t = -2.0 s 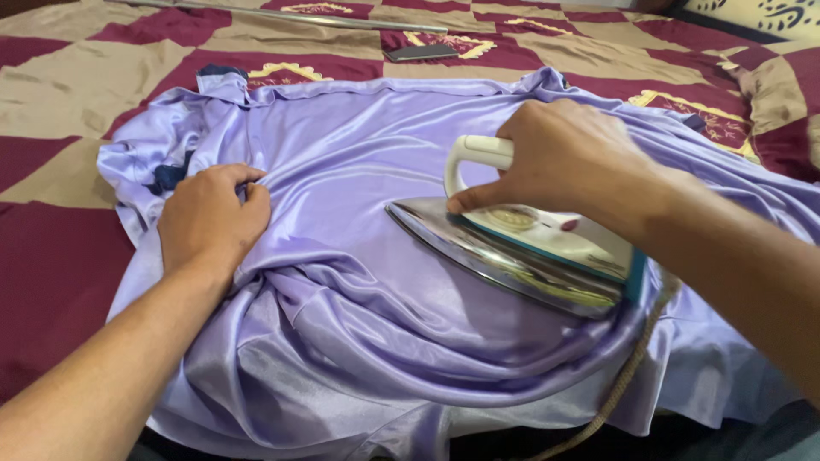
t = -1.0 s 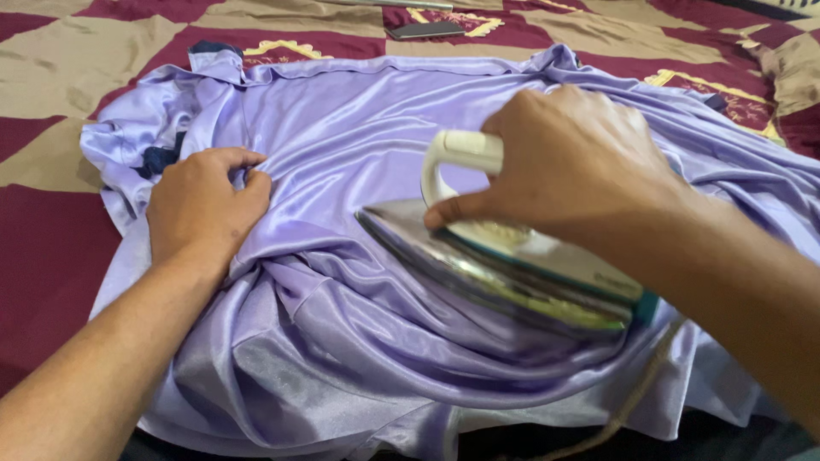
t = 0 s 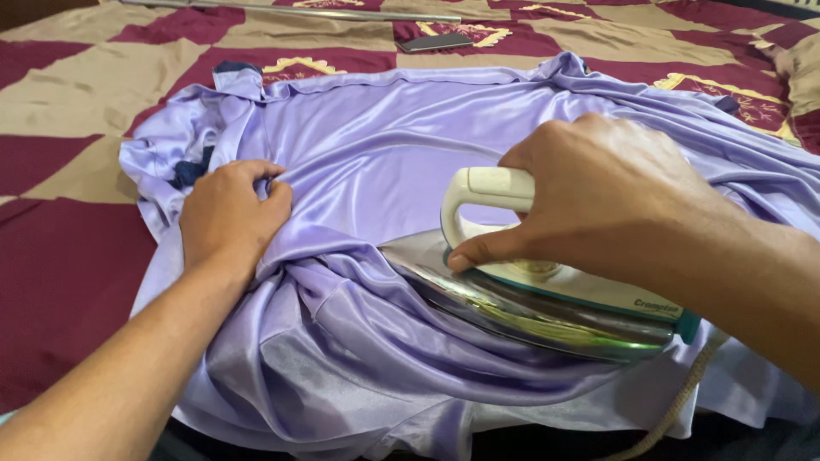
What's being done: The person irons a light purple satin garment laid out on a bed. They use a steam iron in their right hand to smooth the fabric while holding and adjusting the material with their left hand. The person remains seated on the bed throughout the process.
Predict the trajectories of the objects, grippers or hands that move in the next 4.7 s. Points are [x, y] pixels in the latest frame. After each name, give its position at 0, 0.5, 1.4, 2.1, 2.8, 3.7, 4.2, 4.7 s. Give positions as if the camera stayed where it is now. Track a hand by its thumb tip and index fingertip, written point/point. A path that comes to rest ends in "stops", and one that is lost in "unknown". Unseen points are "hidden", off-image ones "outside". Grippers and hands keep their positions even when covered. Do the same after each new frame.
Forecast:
white and teal steam iron: [545, 284] [469, 169] [514, 247] [494, 202] [469, 184] [521, 260] [434, 171] [448, 188]
light purple satin garment: [404, 230] [422, 249] [396, 254] [424, 254] [407, 250] [401, 262] [420, 248] [425, 252]
right hand: [457, 266]/[529, 228] [409, 150]/[476, 112] [442, 215]/[515, 182] [429, 180]/[497, 141] [408, 168]/[466, 123] [437, 230]/[512, 200] [374, 158]/[429, 109] [385, 173]/[450, 125]

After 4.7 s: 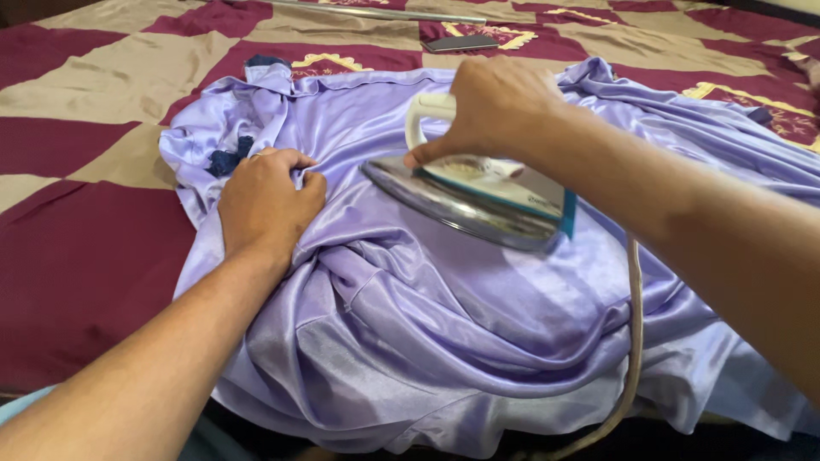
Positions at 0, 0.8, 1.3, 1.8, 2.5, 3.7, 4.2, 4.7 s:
white and teal steam iron: [477, 187] [600, 132] [567, 198] [483, 205] [477, 188] [518, 181] [559, 247] [504, 158]
light purple satin garment: [448, 250] [446, 243] [448, 246] [437, 257] [443, 252] [444, 250] [426, 255] [445, 244]
right hand: [416, 170]/[482, 125] [550, 121]/[610, 93] [491, 181]/[547, 142] [429, 194]/[479, 147] [421, 175]/[479, 132] [464, 165]/[516, 129] [491, 223]/[568, 194] [454, 141]/[521, 110]

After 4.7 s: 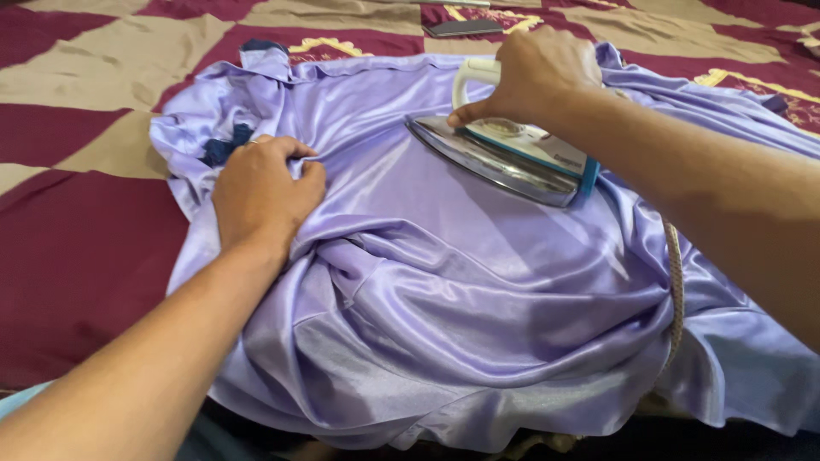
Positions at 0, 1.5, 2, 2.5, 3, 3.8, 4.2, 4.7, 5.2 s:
white and teal steam iron: [510, 149] [522, 156] [584, 259] [489, 158] [563, 242] [598, 135] [605, 198] [497, 207] [447, 147]
light purple satin garment: [448, 237] [453, 243] [431, 254] [455, 244] [435, 251] [453, 241] [453, 242] [446, 247] [455, 238]
right hand: [459, 131]/[529, 99] [470, 146]/[535, 109] [505, 234]/[580, 198] [432, 140]/[498, 100] [485, 224]/[552, 183] [544, 121]/[613, 88] [531, 180]/[589, 145] [432, 197]/[490, 146] [397, 137]/[444, 93]

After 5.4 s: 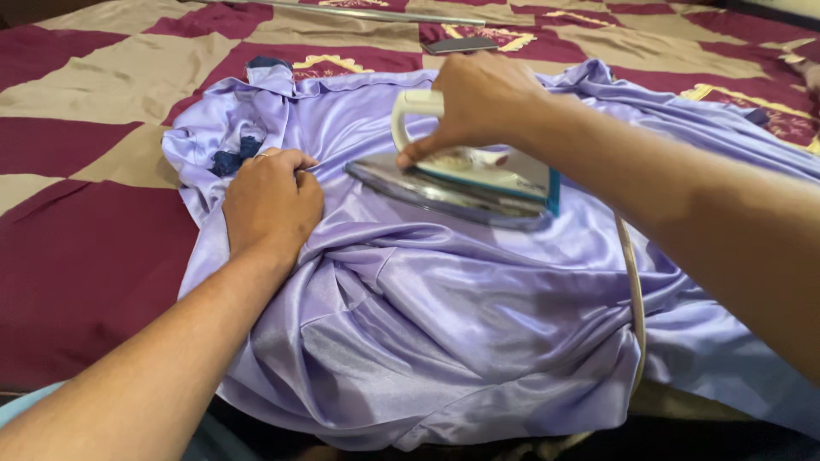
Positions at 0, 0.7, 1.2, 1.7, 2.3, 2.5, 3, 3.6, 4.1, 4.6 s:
white and teal steam iron: [461, 174] [483, 203] [463, 153] [529, 240] [585, 130] [589, 135] [568, 204] [495, 155] [605, 154] [567, 226]
light purple satin garment: [455, 250] [447, 260] [454, 248] [435, 268] [453, 244] [452, 244] [448, 246] [446, 242] [457, 246] [447, 245]
right hand: [407, 171]/[460, 126] [426, 189]/[481, 145] [417, 141]/[467, 102] [456, 243]/[506, 180] [532, 116]/[570, 61] [539, 120]/[586, 82] [502, 204]/[558, 165] [448, 143]/[493, 104] [555, 135]/[615, 108] [495, 199]/[559, 157]

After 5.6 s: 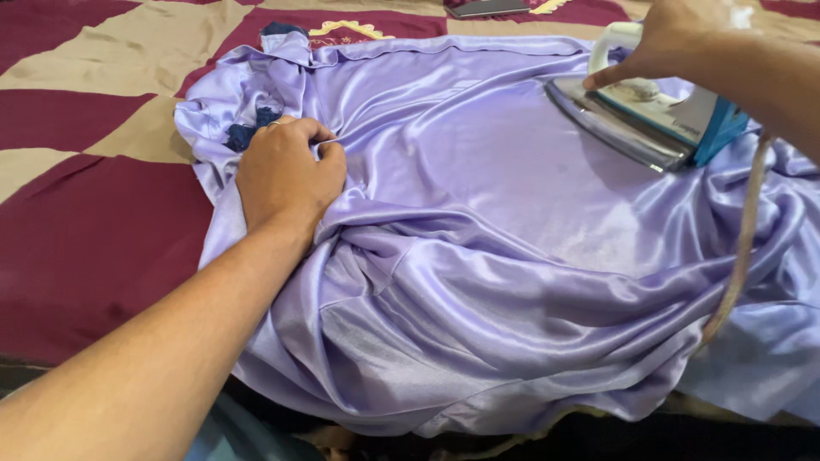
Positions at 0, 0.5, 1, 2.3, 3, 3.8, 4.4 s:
white and teal steam iron: [643, 115] [620, 174] [506, 175] [645, 179] [661, 139] [562, 206] [578, 124]
light purple satin garment: [480, 224] [473, 227] [470, 237] [477, 229] [479, 232] [471, 240] [475, 227]
right hand: [594, 93]/[660, 58] [552, 152]/[621, 110] [452, 157]/[511, 107] [576, 161]/[642, 122] [601, 122]/[667, 89] [487, 189]/[550, 150] [532, 101]/[592, 67]

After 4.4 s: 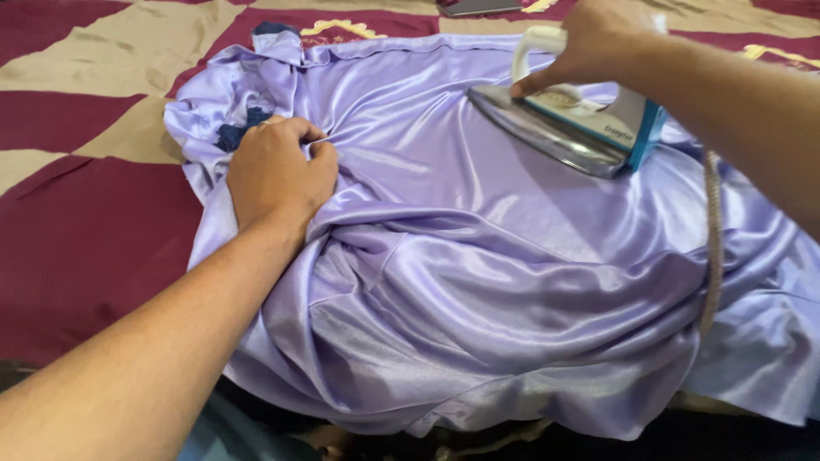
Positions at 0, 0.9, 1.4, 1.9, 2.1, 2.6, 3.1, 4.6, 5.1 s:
white and teal steam iron: [570, 120] [562, 231] [536, 158] [702, 129] [741, 125] [745, 140] [646, 162] [694, 117] [705, 173]
light purple satin garment: [468, 224] [456, 265] [471, 233] [475, 228] [481, 228] [478, 227] [477, 226] [480, 224] [473, 228]
right hand: [524, 98]/[584, 64] [479, 248]/[523, 164] [473, 139]/[529, 93] [638, 107]/[727, 73] [675, 103]/[770, 74] [672, 117]/[769, 88] [573, 141]/[646, 98] [629, 100]/[714, 73] [628, 148]/[716, 114]

